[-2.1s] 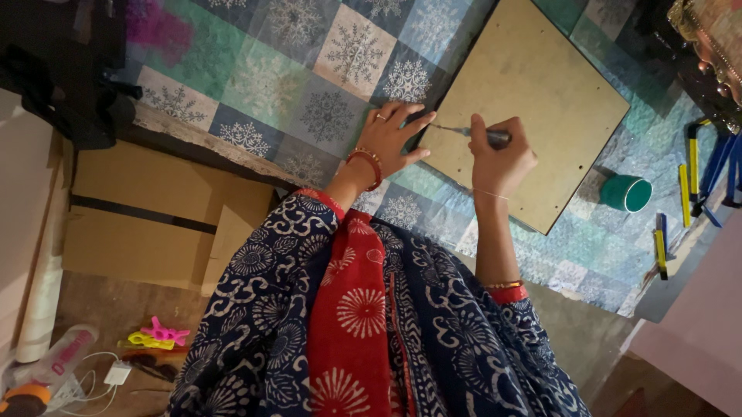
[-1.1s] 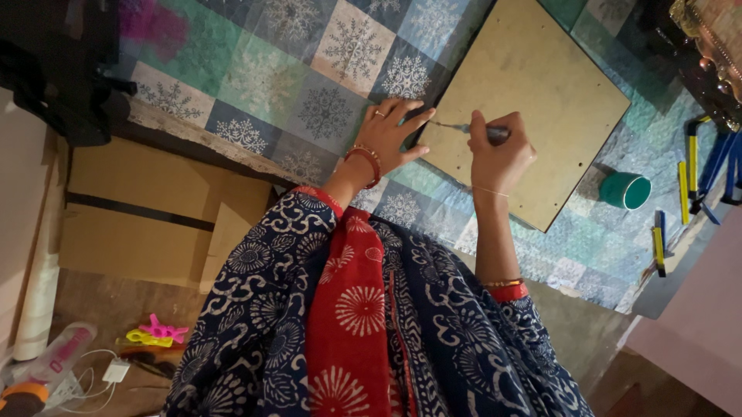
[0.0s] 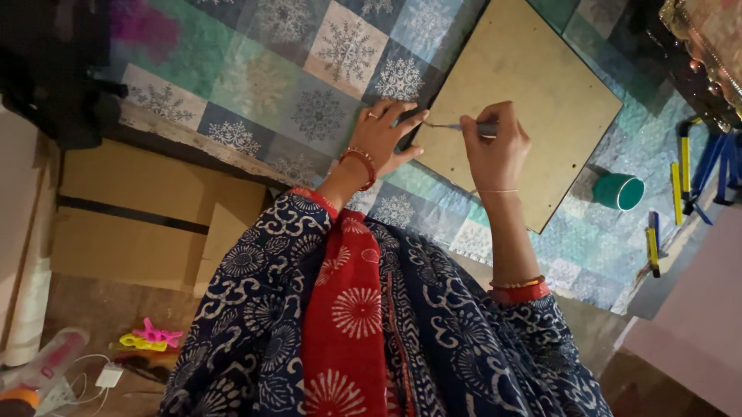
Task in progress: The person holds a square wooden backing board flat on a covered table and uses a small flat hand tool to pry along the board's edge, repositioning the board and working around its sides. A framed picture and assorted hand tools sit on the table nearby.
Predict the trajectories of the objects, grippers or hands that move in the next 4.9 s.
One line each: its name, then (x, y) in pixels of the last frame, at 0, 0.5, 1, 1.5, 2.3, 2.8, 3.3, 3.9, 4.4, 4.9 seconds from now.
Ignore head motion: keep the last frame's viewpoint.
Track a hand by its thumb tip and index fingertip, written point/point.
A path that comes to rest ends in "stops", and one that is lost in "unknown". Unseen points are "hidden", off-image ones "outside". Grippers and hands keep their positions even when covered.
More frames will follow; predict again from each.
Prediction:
small screwdriver: (463, 127) (459, 126) (455, 116) (459, 112) (449, 115) (448, 119) stops
left hand: (418, 151)/(425, 113) (418, 150)/(425, 113) (446, 124)/(450, 111) (456, 124)/(466, 116) (447, 123)/(451, 117) (445, 124)/(443, 113) (423, 135)/(428, 120) stops
right hand: (464, 117)/(484, 119) (462, 117)/(481, 117) (451, 117)/(459, 106) (455, 113)/(463, 107) (451, 119)/(451, 117) (457, 122)/(454, 118) (460, 127)/(462, 125) (456, 129)/(463, 127) (451, 136)/(461, 125) (457, 134)/(454, 129)

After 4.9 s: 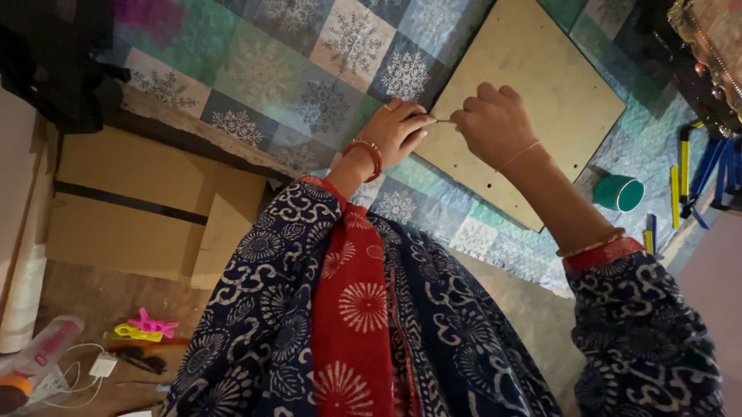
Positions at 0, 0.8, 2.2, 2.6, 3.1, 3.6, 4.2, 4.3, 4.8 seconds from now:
right hand: (460, 131)/(458, 125) (457, 128)/(468, 131) (467, 122)/(473, 125) (469, 121)/(472, 123) (468, 119)/(468, 121) (465, 118)/(467, 122) (467, 132)/(464, 132) (467, 134)/(466, 135) (458, 129)/(470, 125)

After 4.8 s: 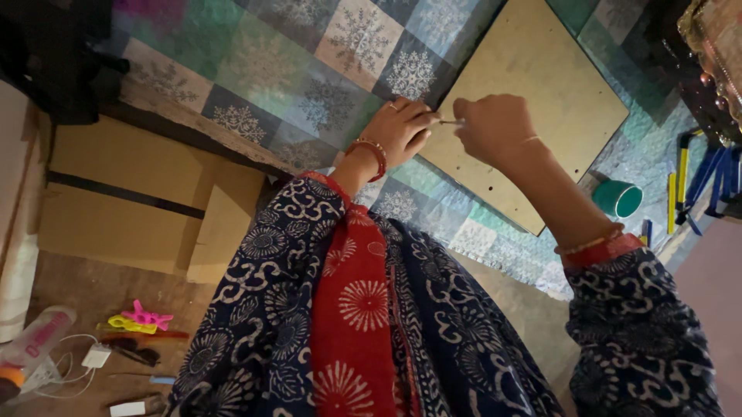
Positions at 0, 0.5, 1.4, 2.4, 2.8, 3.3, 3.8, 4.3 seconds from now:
small screwdriver: (460, 122) (469, 131) (466, 128) (459, 123) (463, 126) (467, 125) (485, 130) (483, 134)
right hand: (460, 128)/(472, 125) (471, 137)/(473, 135) (468, 132)/(469, 133) (476, 129)/(464, 126) (461, 136)/(470, 131) (473, 134)/(472, 130) (484, 131)/(489, 128) (486, 139)/(487, 132)

